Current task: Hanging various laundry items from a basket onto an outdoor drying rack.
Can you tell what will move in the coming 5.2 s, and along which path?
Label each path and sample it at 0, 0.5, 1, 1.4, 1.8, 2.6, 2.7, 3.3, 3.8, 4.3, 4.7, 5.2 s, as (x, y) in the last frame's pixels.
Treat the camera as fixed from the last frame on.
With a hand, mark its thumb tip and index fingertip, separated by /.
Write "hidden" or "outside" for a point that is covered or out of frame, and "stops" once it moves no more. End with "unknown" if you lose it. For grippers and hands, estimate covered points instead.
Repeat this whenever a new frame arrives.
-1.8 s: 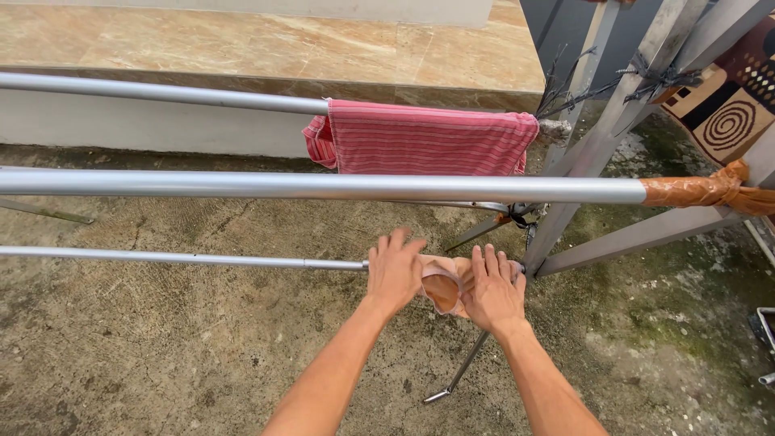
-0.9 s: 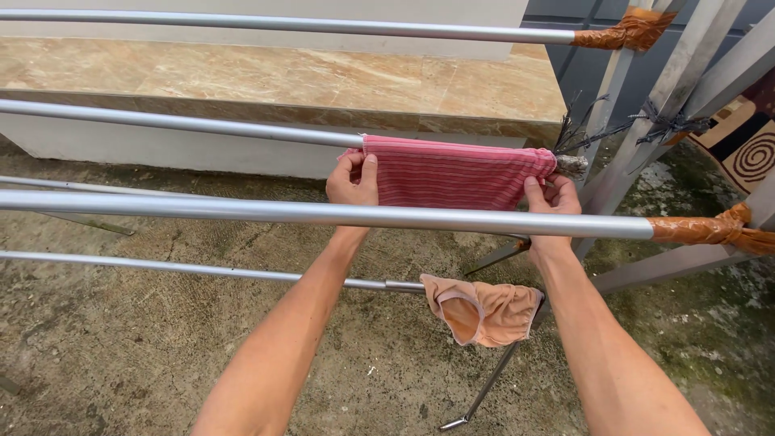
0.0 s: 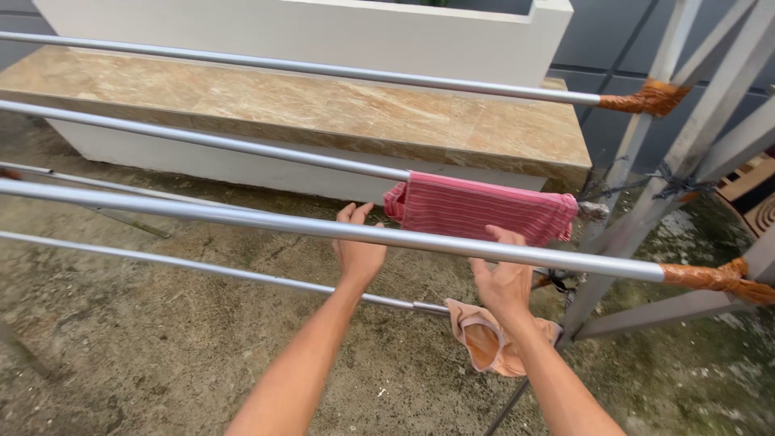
pink striped garment: (484, 211) (484, 211) (484, 211) (484, 211) (490, 210) (502, 210) (504, 211) (502, 238) stops
left hand: (380, 227)/(368, 206) (245, 306)/(217, 264) (276, 313)/(273, 275) (380, 269)/(392, 248) (410, 244)/(411, 230) (414, 210)/(414, 213) (412, 211)/(411, 216) (282, 278)/(274, 261) outside outside outside outside
right hand: (475, 250)/(494, 230) (299, 273)/(306, 226) (397, 263)/(411, 235) (417, 251)/(424, 226) (429, 240)/(418, 214) (433, 240)/(419, 214) (434, 244)/(428, 216) (303, 286)/(291, 254) outside outside outside outside

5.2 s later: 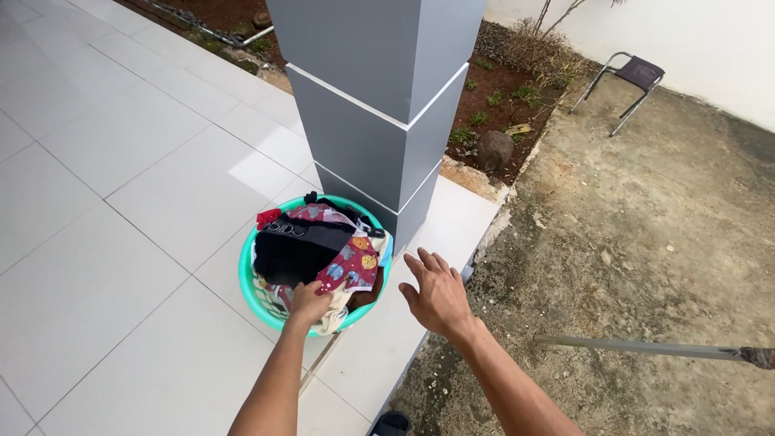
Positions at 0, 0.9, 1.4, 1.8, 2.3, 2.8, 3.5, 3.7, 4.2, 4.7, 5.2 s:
black underwear with gray waistband: (298, 249) (342, 253) (443, 269) (583, 361) outside outside outside outside outside hidden hidden
left hand: (334, 293)/(323, 280) (321, 222)/(326, 212) (438, 261)/(432, 230) (610, 357)/(605, 350) outside outside outside outside unknown
right hand: (404, 286)/(410, 254) (369, 268)/(373, 222) (452, 244)/(452, 264) (653, 322)/(636, 347) outside outside outside outside unknown

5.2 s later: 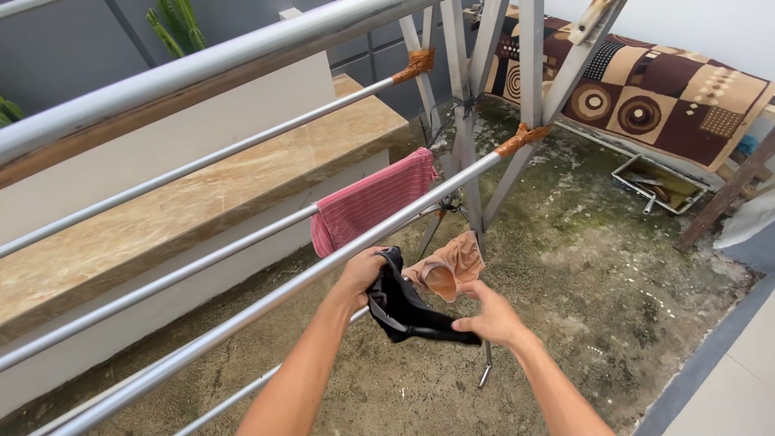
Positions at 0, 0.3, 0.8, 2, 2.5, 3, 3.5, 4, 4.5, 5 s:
black underwear with gray waistband: (408, 309) (401, 305) (427, 303) (396, 406) (381, 383) (401, 262) (423, 265) (421, 227) (418, 240) (418, 241)
left hand: (388, 257)/(393, 254) (414, 261)/(415, 258) (416, 349)/(419, 341) (383, 383)/(392, 379) (358, 325)/(358, 319) (351, 261)/(353, 265) (370, 281)/(372, 278) (368, 245)/(366, 250) (389, 261)/(382, 257) (387, 259)/(383, 259)
right hand: (454, 323)/(460, 288) (432, 304)/(435, 289) (465, 243)/(458, 238) (407, 377)/(437, 360) (454, 392)/(455, 394) (461, 227)/(455, 236) (471, 230)/(471, 235) (441, 180)/(440, 184) (443, 240)/(439, 242) (441, 233)/(439, 230)

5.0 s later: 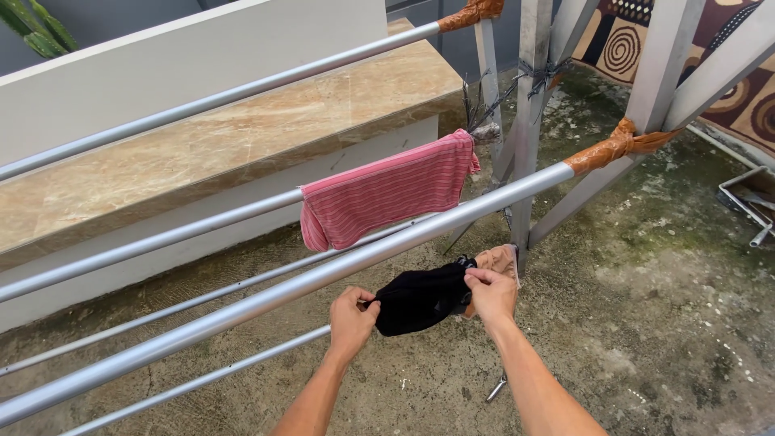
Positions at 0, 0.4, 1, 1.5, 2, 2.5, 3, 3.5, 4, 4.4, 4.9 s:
black underwear with gray waistband: (421, 298) (408, 303) (413, 289) (414, 293) (409, 302) (407, 312) hidden hidden hidden hidden hidden
left hand: (377, 304)/(372, 303) (366, 325)/(362, 307) (375, 308)/(372, 299) (375, 329)/(371, 311) (345, 327)/(344, 304) (195, 399)/(177, 360) outside outside outside unknown
right hand: (465, 279)/(463, 272) (439, 297)/(440, 273) (431, 314)/(428, 282) (432, 317)/(430, 287) (392, 313)/(392, 275) (246, 361)/(239, 313) outside outside outside unknown

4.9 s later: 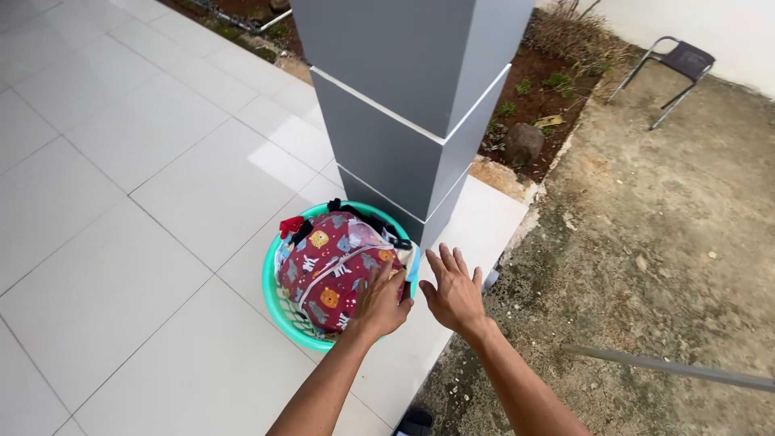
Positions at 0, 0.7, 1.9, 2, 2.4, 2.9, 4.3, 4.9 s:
maroon animal-print garment: (337, 269) (329, 246) (418, 280) (445, 289) (620, 354) outside outside outside
left hand: (409, 304)/(401, 269) (317, 272)/(311, 264) (421, 252)/(421, 231) (444, 260)/(449, 247) (572, 317)/(580, 315) outside outside outside
right hand: (423, 283)/(432, 250) (373, 265)/(375, 240) (440, 236)/(421, 253) (479, 242)/(455, 262) (754, 345)/(698, 352) outside outside outside

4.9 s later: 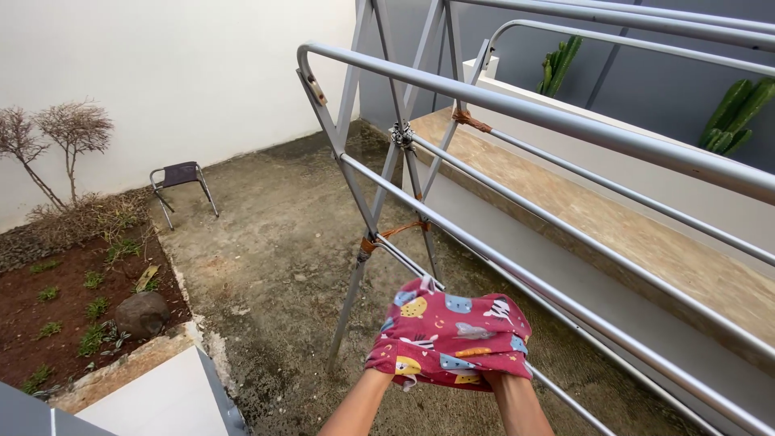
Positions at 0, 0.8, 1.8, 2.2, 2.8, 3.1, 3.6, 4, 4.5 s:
maroon animal-print garment: (451, 337) (451, 355) outside outside outside outside outside outside outside
left hand: (472, 396)/(473, 406) (385, 274)/(386, 295) (665, 294)/(671, 301) outside outside outside outside outside outside
right hand: (461, 358)/(455, 359) (512, 329)/(505, 329) outside unknown

